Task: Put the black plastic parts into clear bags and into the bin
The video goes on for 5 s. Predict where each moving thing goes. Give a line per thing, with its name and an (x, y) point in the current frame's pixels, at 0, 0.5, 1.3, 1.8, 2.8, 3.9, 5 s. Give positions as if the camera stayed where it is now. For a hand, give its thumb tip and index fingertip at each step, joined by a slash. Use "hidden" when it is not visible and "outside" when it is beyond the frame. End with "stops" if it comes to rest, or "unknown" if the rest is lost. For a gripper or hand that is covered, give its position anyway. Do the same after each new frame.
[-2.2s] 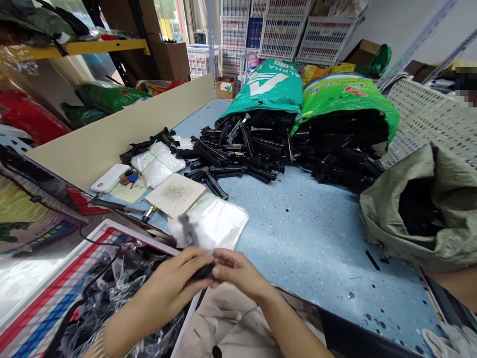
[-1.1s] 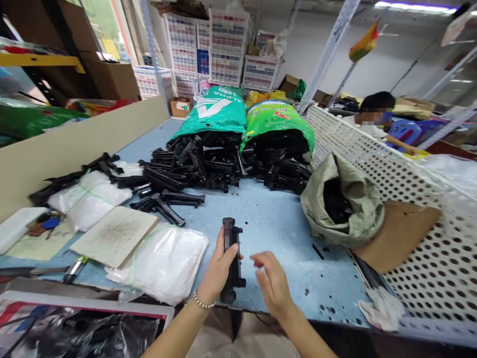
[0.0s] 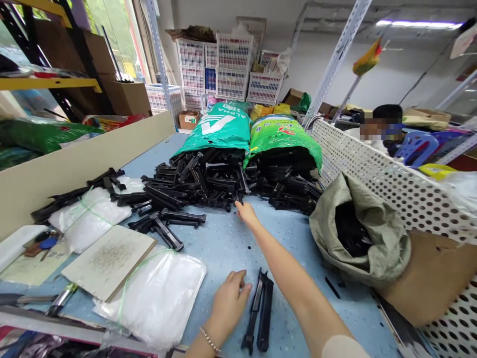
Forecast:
black plastic part: (239, 191) (242, 276) (223, 270) (261, 318) stops
black plastic part: hidden hidden hidden (242, 232) (224, 287) (245, 319) (245, 319)
black plastic part: hidden hidden hidden hidden hidden (231, 277) (230, 319)
left hand: (250, 286)/(249, 274) (249, 261)/(251, 257) (228, 260)/(224, 255) (236, 265)/(226, 241) (225, 273)/(217, 256) (239, 258)/(238, 260) (225, 255)/(225, 239)
right hand: (236, 199)/(236, 208) (264, 259)/(259, 263) (225, 271)/(230, 275) (247, 223)/(241, 216) (240, 233)/(238, 234) (250, 276)/(244, 289) (247, 247)/(236, 265)

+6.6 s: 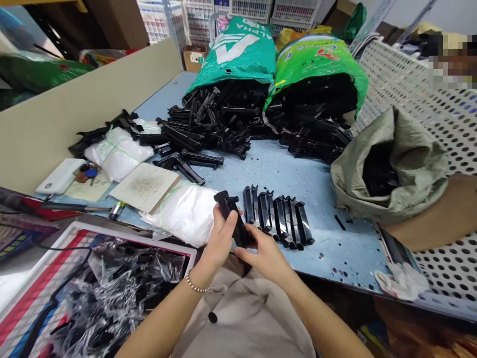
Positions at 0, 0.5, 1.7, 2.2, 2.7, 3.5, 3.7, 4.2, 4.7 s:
black plastic part: (251, 206) (251, 206) (251, 206) (251, 206) (237, 214) (195, 203) (196, 201) (202, 206) (176, 237)
black plastic part: (233, 221) (231, 217) (194, 230) (161, 233) hidden hidden hidden hidden hidden
clear plastic bag: hidden (202, 213) (182, 215) (162, 231) hidden hidden hidden hidden hidden
clear plastic bag: hidden hidden hidden hidden hidden (195, 229) (196, 230) (190, 222) (189, 221)
left hand: (229, 211)/(226, 204) (201, 220)/(199, 224) (174, 218)/(184, 197) (167, 286)/(185, 263) (129, 299)/(126, 309) (199, 220)/(192, 222) (200, 220)/(191, 223) (184, 213)/(180, 213) (179, 218)/(188, 205)
right hand: (239, 251)/(239, 229) (231, 239)/(228, 230) (215, 231)/(201, 248) (191, 271)/(183, 245) (248, 199)/(237, 202) (211, 214)/(206, 216) (210, 212)/(204, 212) (213, 216)/(207, 215) (203, 242)/(195, 251)

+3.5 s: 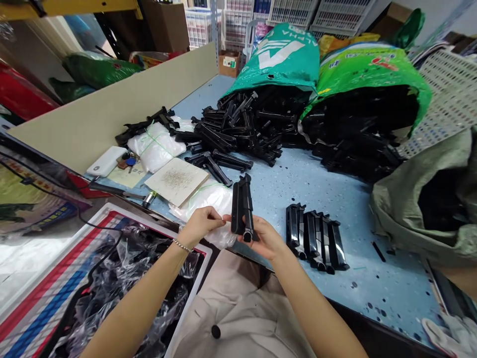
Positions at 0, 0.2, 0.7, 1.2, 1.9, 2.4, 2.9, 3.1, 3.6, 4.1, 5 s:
black plastic part: (296, 230) (296, 230) (296, 230) (296, 230) (296, 230) (296, 230) (292, 233) (278, 213) (256, 205) (261, 205) (264, 206)
black plastic part: (243, 208) (242, 205) (245, 211) (227, 238) (137, 283) hidden hidden hidden hidden hidden hidden
clear plastic bag: (221, 231) (223, 232) (220, 222) (216, 221) (141, 275) hidden hidden hidden hidden hidden hidden
stack of clear bags: (209, 205) (209, 205) (209, 205) (209, 205) (209, 205) (208, 214) (214, 207) stops
left hand: (227, 222)/(219, 223) (227, 222)/(218, 223) (216, 213)/(211, 213) (207, 216)/(216, 205) (140, 293)/(150, 278) unknown
right hand: (244, 219)/(236, 219) (242, 216)/(234, 215) (243, 220)/(235, 218) (234, 246)/(224, 253) (277, 224)/(262, 210) (242, 231)/(231, 223) (298, 214)/(284, 217) (290, 211)/(280, 208) (253, 220)/(247, 217) (256, 220)/(250, 220) (257, 219)/(251, 218)

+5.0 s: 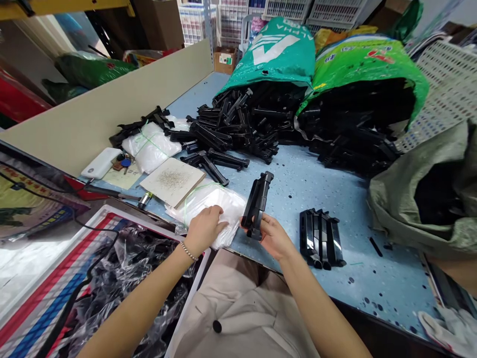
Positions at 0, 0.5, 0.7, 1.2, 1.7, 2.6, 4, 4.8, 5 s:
black plastic part: (311, 237) (311, 237) (311, 237) (311, 237) (311, 237) (311, 237) (311, 237) (278, 223) (266, 213)
black plastic part: (256, 205) (239, 206) (246, 204) (254, 205) (239, 205) (243, 201) (224, 205) hidden hidden
clear plastic bag: hidden hidden hidden (222, 227) (212, 218) (220, 227) (228, 204) hidden hidden
left hand: (221, 219)/(222, 213) (212, 211)/(211, 206) (224, 225)/(220, 224) (220, 218)/(219, 224) (205, 206)/(204, 208) (223, 218)/(214, 218) (221, 245)/(243, 221) (182, 252)/(172, 260) (228, 233)/(223, 232)
right hand: (253, 218)/(247, 217) (238, 220)/(234, 222) (246, 218)/(241, 219) (251, 217)/(244, 218) (236, 220)/(231, 220) (239, 214)/(234, 217) (229, 231)/(231, 221) (290, 226)/(281, 219) (272, 224)/(265, 219)

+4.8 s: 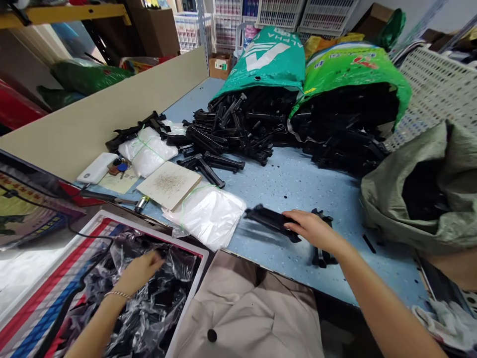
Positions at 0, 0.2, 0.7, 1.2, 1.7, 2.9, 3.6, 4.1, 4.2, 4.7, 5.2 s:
black plastic part: (325, 251) (325, 251) (325, 251) (325, 251) (325, 251) (325, 251) (325, 251) (316, 237) (297, 230) (246, 223) (227, 219)
black plastic part: (272, 222) (260, 212) (240, 206) (231, 210) (235, 211) (231, 229) (179, 243) hidden hidden hidden hidden
clear plastic bag: hidden hidden hidden (214, 230) (209, 225) (213, 224) (178, 241) hidden hidden hidden hidden
clear plastic bag: hidden hidden hidden hidden hidden hidden hidden hidden hidden (218, 229) (209, 220)
left hand: (179, 254)/(170, 263) (225, 234)/(220, 233) (222, 224)/(218, 227) (216, 226)/(212, 221) (201, 221)/(201, 221) (198, 220)/(206, 205) (178, 295)/(191, 274) (163, 261)/(158, 272) (189, 250)/(184, 256) (221, 225)/(215, 229) (197, 215)/(201, 220)
right hand: (285, 225)/(277, 219) (267, 224)/(261, 219) (240, 220)/(233, 221) (231, 222)/(226, 222) (235, 223)/(229, 221) (235, 239)/(225, 243) (253, 254)/(245, 238) (317, 244)/(315, 240) (301, 240)/(296, 233) (247, 229)/(240, 229) (231, 224)/(228, 223)

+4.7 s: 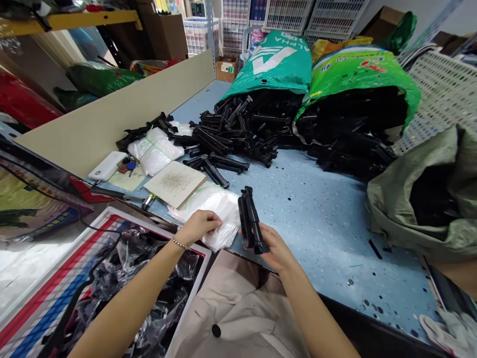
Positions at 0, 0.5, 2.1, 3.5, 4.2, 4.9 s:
black plastic part: (251, 221) (235, 218) hidden hidden hidden hidden
clear plastic bag: (222, 229) (214, 219) hidden hidden hidden hidden
left hand: (225, 225)/(219, 228) (202, 214)/(206, 219) (140, 296)/(140, 298) (170, 209)/(183, 199) (176, 212)/(185, 194) (174, 216)/(186, 200)
right hand: (251, 229)/(244, 229) (235, 224)/(232, 223) (199, 227)/(195, 215) (190, 222)/(185, 214) (190, 226)/(183, 214) (214, 185)/(212, 180)

